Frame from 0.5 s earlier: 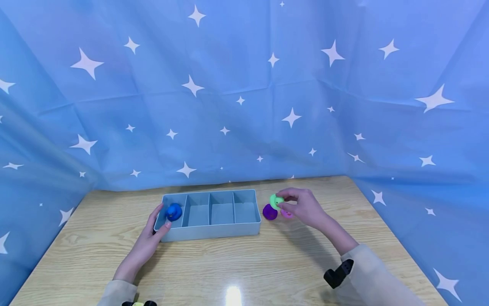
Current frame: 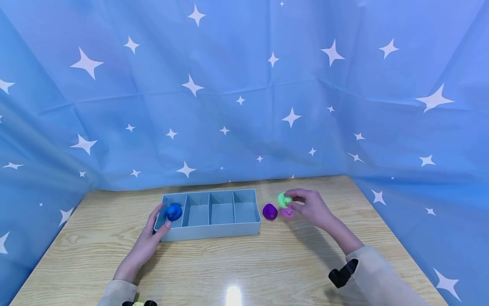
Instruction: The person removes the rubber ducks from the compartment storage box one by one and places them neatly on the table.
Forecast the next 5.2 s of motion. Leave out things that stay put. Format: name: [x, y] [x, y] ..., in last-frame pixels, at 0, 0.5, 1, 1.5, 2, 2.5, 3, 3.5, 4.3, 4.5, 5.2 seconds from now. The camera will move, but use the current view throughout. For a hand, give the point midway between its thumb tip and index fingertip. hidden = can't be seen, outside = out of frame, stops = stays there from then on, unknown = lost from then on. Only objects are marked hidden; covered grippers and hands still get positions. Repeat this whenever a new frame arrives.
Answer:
green rubber duck: [284, 200] [296, 198] [301, 205] [304, 208] stops
right hand: [292, 202] [303, 200] [309, 206] [312, 208] [311, 208] [308, 197] [273, 192] [230, 194] [186, 212] [185, 212] [180, 207]

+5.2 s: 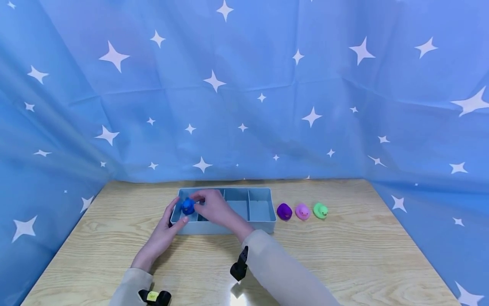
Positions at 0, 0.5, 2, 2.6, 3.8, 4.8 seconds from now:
right hand: [197, 201] [192, 205] [191, 207] [191, 208] [192, 211] [187, 213]

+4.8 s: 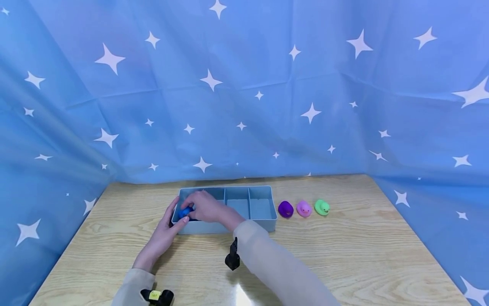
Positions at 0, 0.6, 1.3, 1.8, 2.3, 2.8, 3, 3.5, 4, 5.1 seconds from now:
blue rubber duck: [185, 212] [186, 209] [205, 204] [219, 206] [234, 204] [250, 202] [255, 202] [263, 201] [284, 195] [311, 195]
right hand: [189, 213] [190, 208] [211, 203] [225, 205] [240, 202] [257, 200] [262, 200] [270, 199] [292, 195] [319, 193]

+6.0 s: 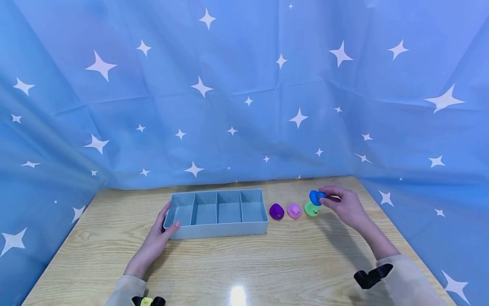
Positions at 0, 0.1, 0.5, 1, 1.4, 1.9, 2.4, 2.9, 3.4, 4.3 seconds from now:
blue rubber duck: [317, 197] [318, 198] [323, 199] [326, 201] [331, 203] [329, 206] stops
right hand: [326, 195] [327, 195] [331, 197] [334, 199] [338, 201] [337, 206] stops

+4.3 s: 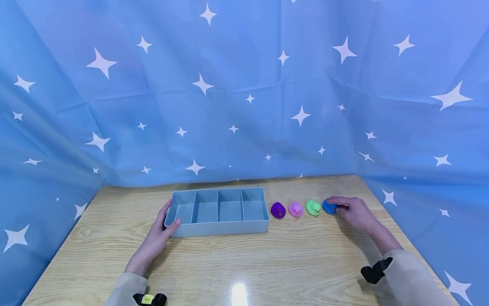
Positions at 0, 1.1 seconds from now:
right hand: [338, 206] [344, 197]

